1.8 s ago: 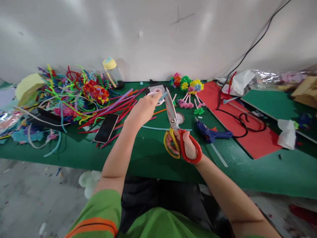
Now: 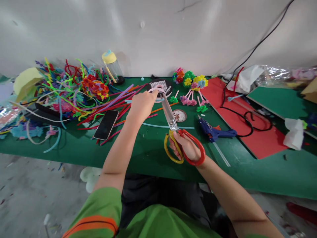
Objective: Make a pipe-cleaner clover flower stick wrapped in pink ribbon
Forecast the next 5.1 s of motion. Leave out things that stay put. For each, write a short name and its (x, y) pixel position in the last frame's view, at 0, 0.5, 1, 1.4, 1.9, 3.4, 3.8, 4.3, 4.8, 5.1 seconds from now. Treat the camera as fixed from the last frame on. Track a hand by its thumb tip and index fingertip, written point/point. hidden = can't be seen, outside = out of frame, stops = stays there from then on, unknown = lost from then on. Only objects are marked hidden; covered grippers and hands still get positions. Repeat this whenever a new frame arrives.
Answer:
scissors with red and yellow handles: (174, 128) (182, 121) (182, 121) (173, 127) (164, 129) (170, 136) stops
light blue pipe cleaner pieces: (158, 99) (156, 108) (150, 110) stops
light blue pipe cleaner: (161, 126) (161, 126) (162, 127) (149, 90) (156, 104) (201, 102) (202, 102) (200, 102) (198, 106) (200, 109)
left hand: (148, 99)/(154, 94) (154, 110)/(154, 107) (157, 126)/(160, 127) (141, 101)/(141, 96) (150, 105)/(153, 105) (179, 117)/(177, 123) (180, 121)/(181, 124) (179, 125)/(179, 126) (175, 126)/(175, 126) (172, 127)/(173, 128)
right hand: (173, 130)/(175, 144) (177, 124)/(178, 135) (176, 126)/(177, 135) (170, 132)/(177, 136) (168, 133)/(171, 129) (187, 123)/(184, 122) (188, 123)/(185, 122) (187, 123)/(184, 122) (185, 124)/(196, 109) (191, 122)/(199, 112)

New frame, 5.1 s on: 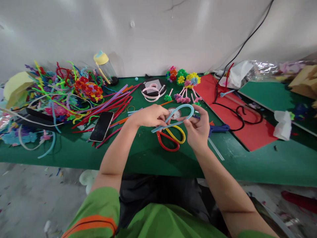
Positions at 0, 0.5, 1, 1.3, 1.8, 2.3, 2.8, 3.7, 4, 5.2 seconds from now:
light blue pipe cleaner: (188, 106) (190, 114) (192, 115) (189, 118) (191, 117) (190, 119) (190, 120) (190, 123) (190, 123) (192, 121)
left hand: (165, 125)/(167, 126) (166, 130)/(168, 131) (169, 131)/(171, 133) (175, 125)/(175, 131) (177, 129)/(174, 134) (174, 133)/(171, 135) (175, 134)/(170, 135) (175, 137)/(171, 139) (176, 137)/(172, 139) (179, 138)/(175, 137)
right hand: (183, 119)/(190, 109) (194, 116)/(189, 123) (199, 117)/(191, 121) (202, 115)/(200, 116) (209, 110)/(206, 112) (209, 110)/(206, 112) (209, 109)/(205, 111) (208, 109)/(206, 112) (208, 109)/(207, 112) (211, 108)/(208, 110)

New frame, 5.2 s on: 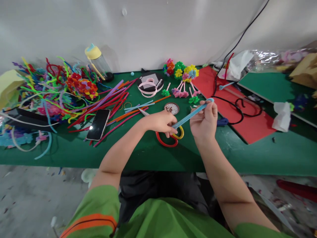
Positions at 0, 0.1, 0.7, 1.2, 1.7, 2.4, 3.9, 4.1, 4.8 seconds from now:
scissors with red and yellow handles: (160, 133) (160, 133) (160, 133) (160, 133) (160, 133) (160, 133) (157, 124) (158, 124) (166, 114)
light blue pipe cleaner: (190, 116) (190, 115) (188, 110) (189, 107) (184, 108) (178, 111) (157, 99) (154, 98) (141, 91)
left hand: (177, 134)/(172, 133) (177, 132)/(171, 131) (173, 118)/(174, 115) (178, 111)/(175, 114) (171, 107)/(167, 119) (172, 113)/(170, 119) (150, 104)/(152, 108) (149, 103)/(151, 106) (137, 95)/(141, 94)
right hand: (209, 101)/(207, 103) (209, 102)/(207, 103) (208, 102)/(206, 103) (205, 102)/(206, 101) (200, 105)/(201, 103) (185, 110)/(185, 108) (160, 134)/(166, 125) (162, 132)/(166, 127) (158, 134)/(163, 129)

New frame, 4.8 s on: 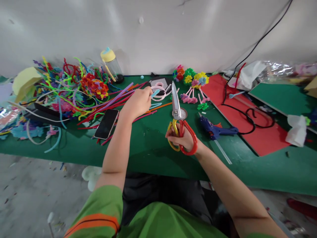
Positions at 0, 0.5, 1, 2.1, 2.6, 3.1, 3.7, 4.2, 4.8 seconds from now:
scissors with red and yellow handles: (178, 118) (174, 123) (172, 122) (177, 121) (177, 122) (174, 124) (178, 123) (166, 130) (163, 139)
light blue pipe cleaner: (153, 95) (154, 92) (156, 91) (164, 100) (162, 100) (160, 101) (157, 100) (156, 99) (167, 111)
left hand: (150, 98)/(153, 97) (150, 97)/(152, 93) (152, 96)/(155, 92) (160, 104)/(165, 99) unknown
right hand: (168, 138)/(173, 134) (181, 137)/(170, 136) (183, 134)/(169, 137) (195, 130)/(171, 134) (180, 124)/(174, 136) (178, 125)/(175, 141) (172, 126)/(180, 134) (171, 137)/(174, 129) (175, 127)/(173, 122)

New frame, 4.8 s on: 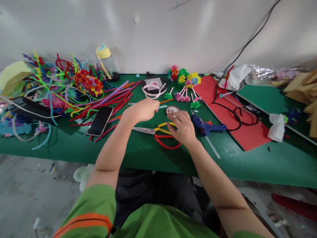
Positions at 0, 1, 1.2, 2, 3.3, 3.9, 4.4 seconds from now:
light blue pipe cleaner: (160, 107) (152, 133) (153, 131) (165, 121) (166, 125) (169, 121) (169, 119)
left hand: (152, 111)/(155, 114) (166, 122)/(163, 126) (165, 122)/(164, 125) (164, 120)/(164, 120) (170, 127)/(168, 121) (168, 123)/(167, 120) (165, 122)/(167, 121)
right hand: (168, 123)/(166, 118) (170, 121)/(164, 120) (172, 120)/(166, 119) (167, 123)/(168, 122) (169, 124)/(172, 121) stops

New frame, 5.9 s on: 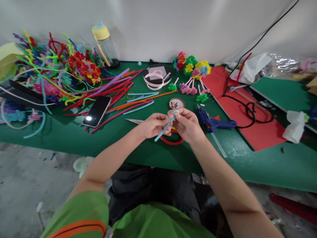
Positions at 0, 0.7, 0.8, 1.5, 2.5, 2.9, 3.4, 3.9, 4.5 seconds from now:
light blue pipe cleaner: (167, 125) (166, 120) (164, 116) (164, 116) (160, 112) (168, 115) (171, 114) (171, 114) (165, 125)
left hand: (173, 119)/(170, 125) (170, 113)/(168, 116) (166, 110)/(165, 113) (165, 111)/(165, 115) (161, 106)/(160, 110) (165, 114)/(166, 117) (168, 117)/(168, 119) (167, 114)/(169, 118) (171, 121)/(165, 126)
right hand: (176, 115)/(175, 115) (171, 114)/(172, 117) (171, 116)/(172, 119) (169, 116)/(169, 119) (162, 128)/(163, 131) (172, 110)/(172, 114) (170, 113)/(172, 116) (172, 112)/(173, 114) (171, 119)/(171, 121)

